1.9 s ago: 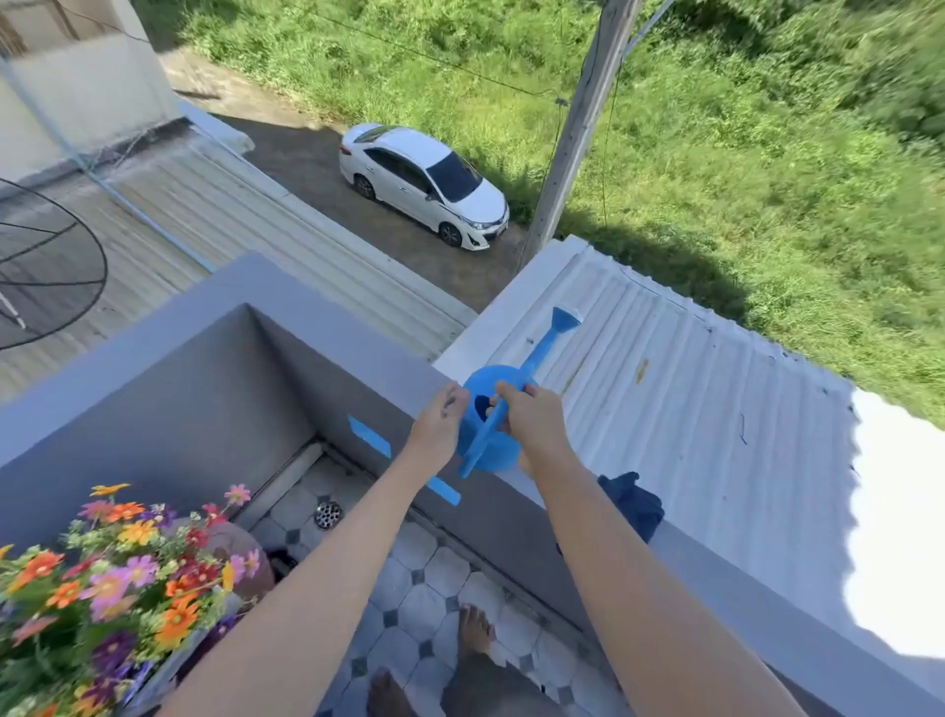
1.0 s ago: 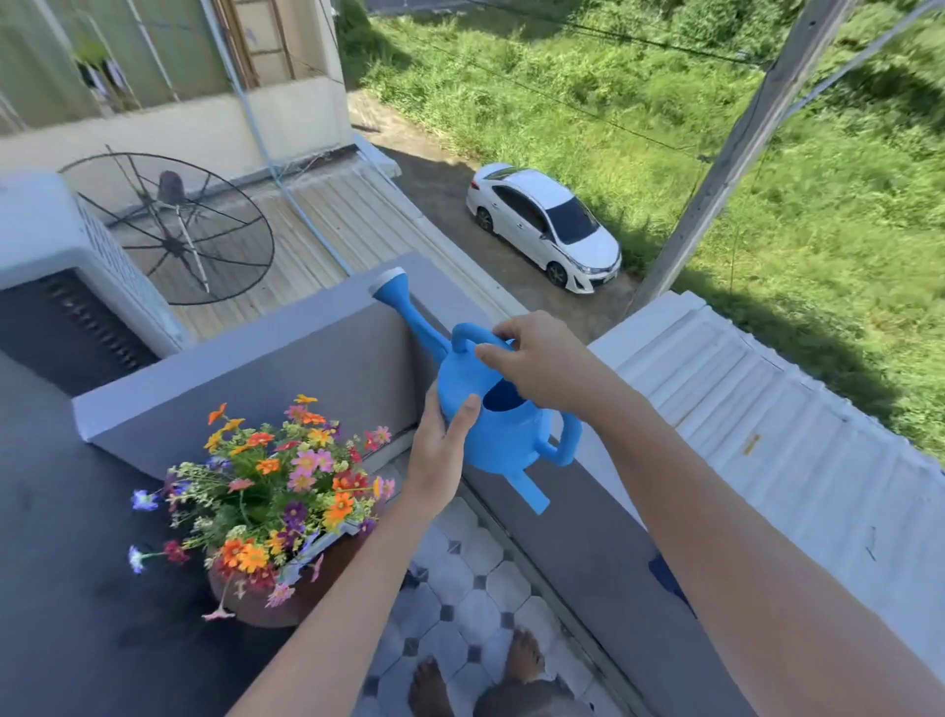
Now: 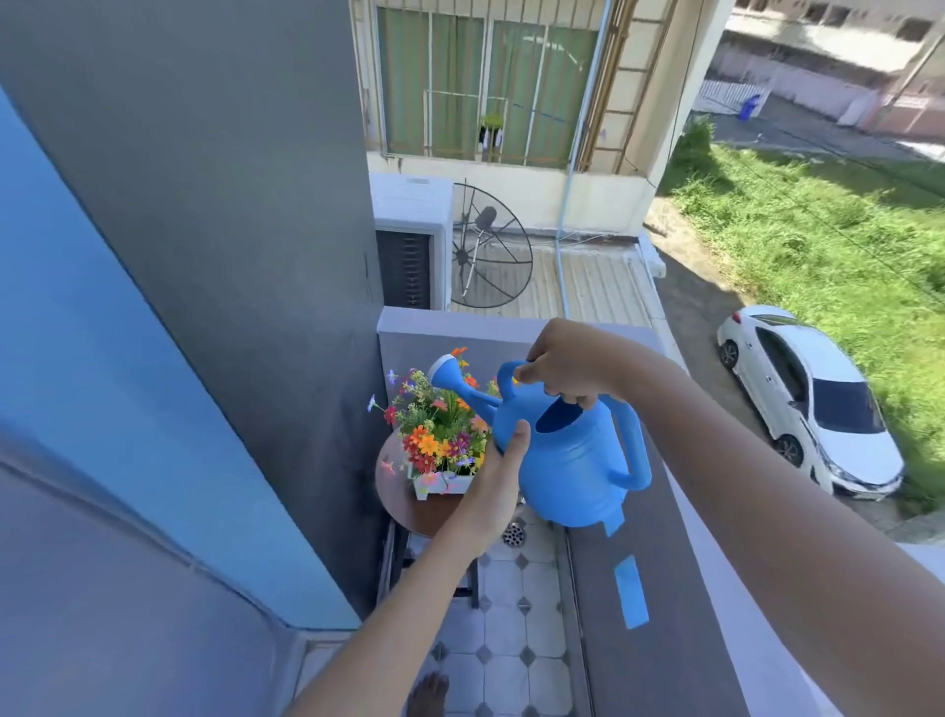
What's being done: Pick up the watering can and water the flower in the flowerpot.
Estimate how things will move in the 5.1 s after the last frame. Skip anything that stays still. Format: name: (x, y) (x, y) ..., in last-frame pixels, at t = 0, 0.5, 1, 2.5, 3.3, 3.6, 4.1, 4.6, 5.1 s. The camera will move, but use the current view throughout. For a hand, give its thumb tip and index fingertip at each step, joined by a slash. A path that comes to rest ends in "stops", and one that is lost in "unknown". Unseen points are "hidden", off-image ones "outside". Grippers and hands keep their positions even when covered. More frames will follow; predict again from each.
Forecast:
blue watering can: (564, 451) (579, 495) (609, 479) (595, 506) (539, 486) (570, 484) (578, 453) (515, 439) (601, 491)
left hand: (529, 420)/(540, 410) (547, 457)/(540, 450) (567, 428)/(575, 430) (554, 452)/(559, 460) (499, 431)/(518, 445) (531, 432)/(544, 451) (542, 408)/(559, 416) (488, 396)/(507, 403) (593, 443)/(592, 448)
right hand: (527, 376)/(545, 385) (540, 411)/(552, 421) (573, 385)/(585, 396) (557, 404)/(578, 426) (507, 390)/(530, 398) (538, 386)/(556, 409) (545, 359)/(560, 373) (496, 351)/(517, 374) (631, 420)/(627, 441)

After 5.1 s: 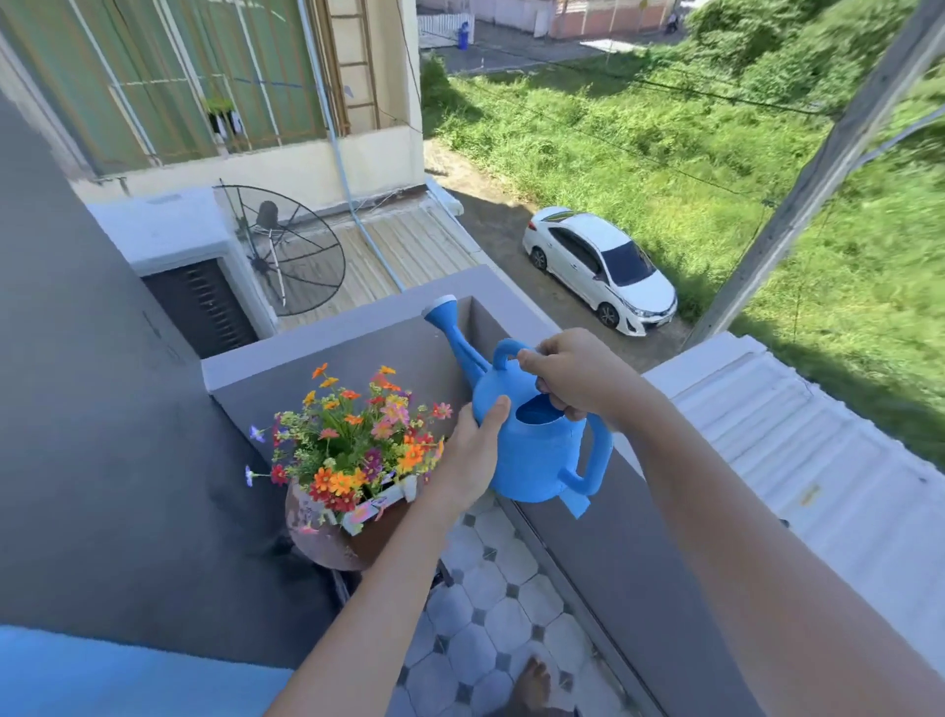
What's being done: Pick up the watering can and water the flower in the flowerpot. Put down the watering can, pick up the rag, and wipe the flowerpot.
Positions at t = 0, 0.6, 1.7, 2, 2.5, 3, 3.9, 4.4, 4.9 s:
blue watering can: (529, 433) (662, 416) (668, 429) stops
white flowerpot with colorful flowers: (351, 458) (351, 458) (351, 458) (351, 458) (351, 458) (351, 458) (351, 458) (364, 473) (344, 447)
dark blue rag: (740, 571) (740, 571) (740, 571) (740, 571) (738, 569) (773, 519) (485, 453) (488, 478) (488, 471)
left hand: (506, 396)/(503, 399) (667, 374)/(654, 402) (719, 350)/(710, 344) (836, 460)/(826, 447) (768, 556)/(743, 530) (781, 484)/(774, 498) (430, 520)/(438, 513) (397, 510)/(395, 495) (352, 477)/(362, 468)
right hand: (528, 359)/(533, 380) (696, 379)/(682, 383) (752, 432)/(742, 434) (811, 539)/(813, 539) (775, 576)/(790, 586) (824, 514)/(821, 522) (490, 414)/(492, 424) (486, 440)/(489, 444) (490, 439)/(491, 443)

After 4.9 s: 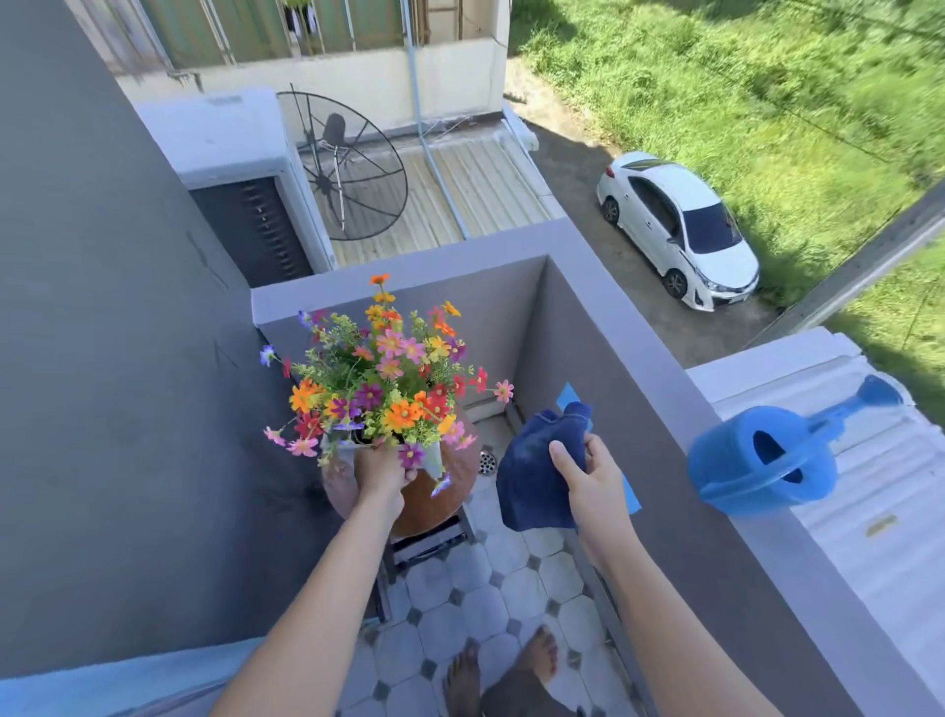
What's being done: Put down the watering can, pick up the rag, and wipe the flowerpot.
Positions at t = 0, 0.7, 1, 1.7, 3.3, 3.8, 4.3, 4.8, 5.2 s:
white flowerpot with colorful flowers: (384, 396) (404, 274) (405, 249) (417, 242) (408, 207) (429, 241) (439, 229) (421, 220) (381, 219)
dark blue rag: (540, 470) (525, 337) (514, 329) (517, 338) (533, 342) (613, 320) (582, 359) (504, 369) (486, 355)
left hand: (390, 453)/(402, 445) (390, 367)/(393, 363) (392, 333)/(404, 327) (396, 328)/(409, 328) (408, 303)/(432, 304) unknown
right hand: (554, 445)/(554, 448) (541, 298)/(530, 292) (523, 273)/(512, 282) (545, 236)/(551, 261) (532, 302)/(527, 293) (589, 214)/(575, 226) (557, 259)/(567, 259) (503, 277)/(536, 268) (493, 296)/(501, 274)

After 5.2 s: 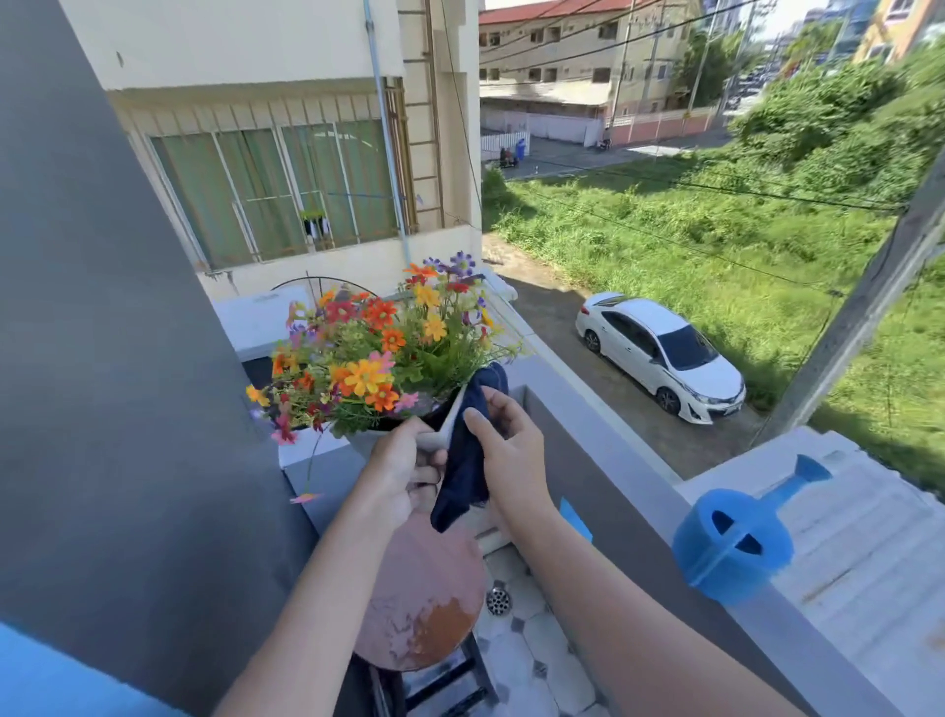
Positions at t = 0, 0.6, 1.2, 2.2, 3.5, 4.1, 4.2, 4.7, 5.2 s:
white flowerpot with colorful flowers: (387, 370) (399, 365) (386, 354) (440, 350) (433, 358) (419, 340) (407, 332) (370, 342) (320, 380)
dark blue rag: (465, 451) (497, 414) (497, 451) (549, 441) (466, 481) (493, 390) (480, 384) (437, 397) (387, 455)
left hand: (433, 437)/(432, 448) (438, 429)/(434, 439) (435, 425)/(426, 436) (387, 418)/(372, 428) (429, 436)/(441, 450) (426, 404)/(441, 410) (425, 389)/(437, 397) (381, 404)/(399, 400) (338, 439)/(353, 437)
right hand: (468, 412)/(472, 397) (501, 363)/(502, 360) (503, 400)/(501, 387) (511, 369)/(525, 379) (480, 432)/(487, 414) (500, 359)/(503, 337) (477, 372)/(478, 347) (438, 373)/(437, 356) (390, 454)/(385, 437)

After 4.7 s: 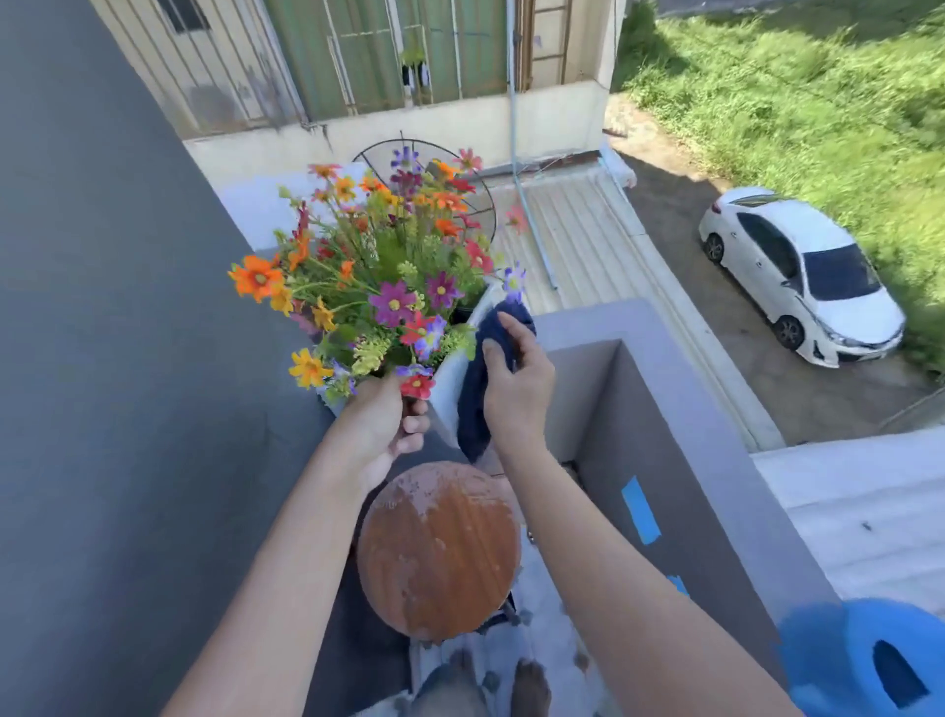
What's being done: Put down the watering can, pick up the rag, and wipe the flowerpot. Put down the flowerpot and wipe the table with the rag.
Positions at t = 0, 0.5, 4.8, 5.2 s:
white flowerpot with colorful flowers: (391, 296) (341, 334) (320, 389) (327, 394)
dark blue rag: (484, 381) (417, 426) (451, 513) (419, 519)
left hand: (399, 388)/(422, 392) (352, 409)/(366, 414) (339, 441)/(351, 440) (345, 440)/(361, 441)
right hand: (491, 346)/(495, 319) (420, 426)/(419, 402) (469, 548)/(455, 527) (435, 556)/(423, 537)

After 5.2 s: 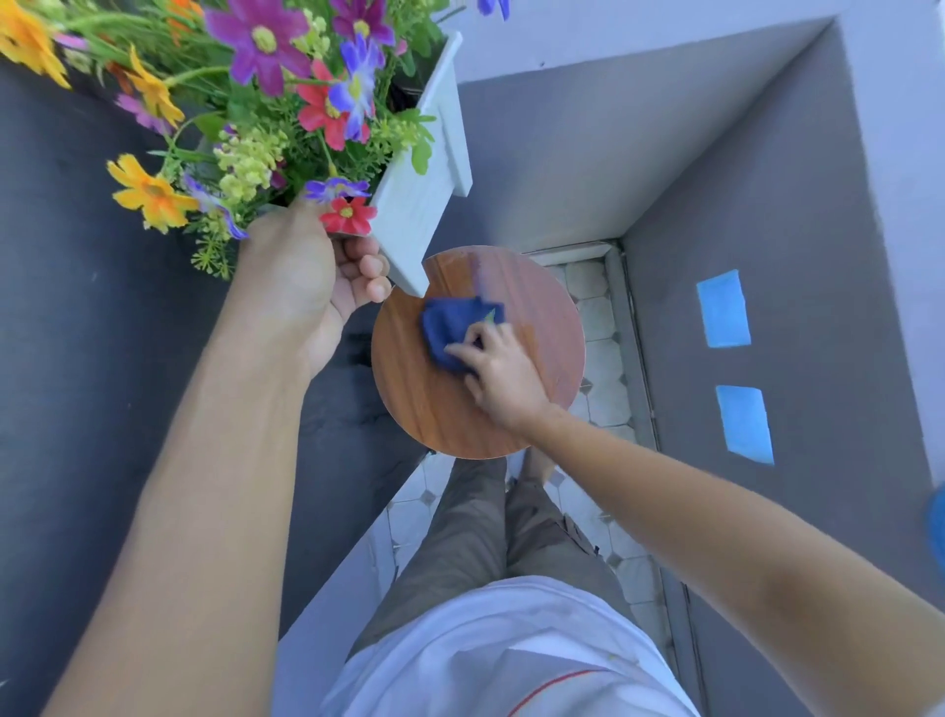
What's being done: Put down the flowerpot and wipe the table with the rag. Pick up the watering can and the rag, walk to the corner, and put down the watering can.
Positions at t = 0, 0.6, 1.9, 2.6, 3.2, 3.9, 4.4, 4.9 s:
blue watering can: (936, 529) (936, 529) (936, 529) (936, 529) (936, 529) outside outside (805, 345)
white flowerpot with colorful flowers: (288, 126) (296, 136) (356, 220) (413, 292) (429, 306) stops
dark blue rag: (455, 328) (505, 247) (480, 410) (626, 403) (796, 513) outside outside outside
left hand: (336, 224)/(367, 229) (326, 220)/(359, 222) (407, 338)/(434, 351) (496, 410)/(518, 412) (669, 420)/(667, 450) outside outside outside
right hand: (478, 373)/(460, 349) (496, 294)/(494, 265) (491, 457)/(476, 428) (637, 400)/(634, 386) (824, 500)/(841, 476) unknown

